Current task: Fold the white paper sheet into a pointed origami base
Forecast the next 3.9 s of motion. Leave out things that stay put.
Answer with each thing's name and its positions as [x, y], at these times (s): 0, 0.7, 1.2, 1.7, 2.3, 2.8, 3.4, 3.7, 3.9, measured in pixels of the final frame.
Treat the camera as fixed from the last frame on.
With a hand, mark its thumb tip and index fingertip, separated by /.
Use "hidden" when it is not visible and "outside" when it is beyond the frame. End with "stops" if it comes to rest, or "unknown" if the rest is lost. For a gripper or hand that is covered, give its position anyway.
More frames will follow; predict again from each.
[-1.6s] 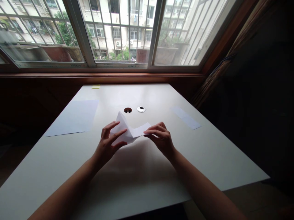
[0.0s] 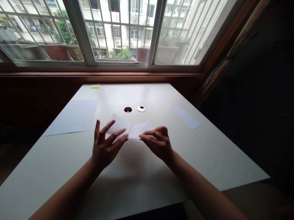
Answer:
creased white square paper sheet: [131, 131] [132, 131] [132, 132] [133, 130] [131, 136] [131, 133] [131, 134] [130, 135] [129, 137]
left hand: [124, 140]/[130, 138] [118, 138]/[123, 136] [117, 138]/[123, 136] [112, 135]/[115, 132] [109, 132]/[110, 130] [108, 130]/[110, 129] [114, 132]/[115, 132] [115, 133]/[114, 134] [115, 133]/[114, 134]
right hand: [144, 139]/[140, 137] [146, 137]/[144, 135] [146, 138]/[143, 137] [153, 133]/[151, 131] [153, 131]/[153, 122] [152, 131]/[150, 124] [151, 132]/[150, 132] [149, 131]/[147, 132] [146, 135]/[143, 133]

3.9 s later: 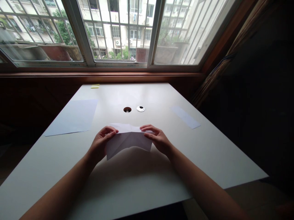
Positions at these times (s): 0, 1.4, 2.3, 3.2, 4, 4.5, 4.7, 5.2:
creased white square paper sheet: [130, 136] [130, 130] [139, 160] [132, 147] [130, 133] [130, 136] stops
left hand: [115, 132]/[114, 133] [117, 133]/[116, 130] [117, 133]/[121, 128] [118, 142]/[119, 125] [116, 134]/[114, 130] [119, 137]/[119, 127] [120, 138]/[120, 131] [121, 138]/[121, 133]
right hand: [146, 134]/[143, 132] [148, 129]/[157, 115] [148, 137]/[145, 133] [148, 131]/[149, 118] [146, 134]/[146, 125] [145, 134]/[145, 130] [144, 134]/[143, 130] [138, 147]/[138, 126]

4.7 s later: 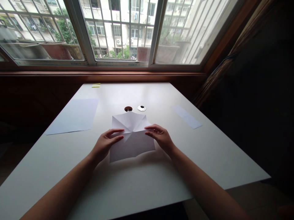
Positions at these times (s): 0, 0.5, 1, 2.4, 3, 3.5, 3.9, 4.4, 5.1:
creased white square paper sheet: [132, 136] [131, 136] [132, 139] [130, 140] stops
left hand: [123, 137]/[123, 131] [123, 138]/[123, 132] [124, 139]/[125, 131] [128, 143]/[128, 129] [126, 141]/[127, 132] [127, 140]/[128, 129] [126, 139]/[125, 127] [126, 140]/[127, 130] [125, 140]/[127, 136]
right hand: [146, 133]/[146, 129] [140, 147]/[140, 126] [139, 149]/[137, 127] [134, 147]/[132, 131] [133, 146]/[131, 132] [133, 144]/[131, 131] [136, 145]/[135, 129] [134, 150]/[134, 128] [137, 140]/[137, 135]

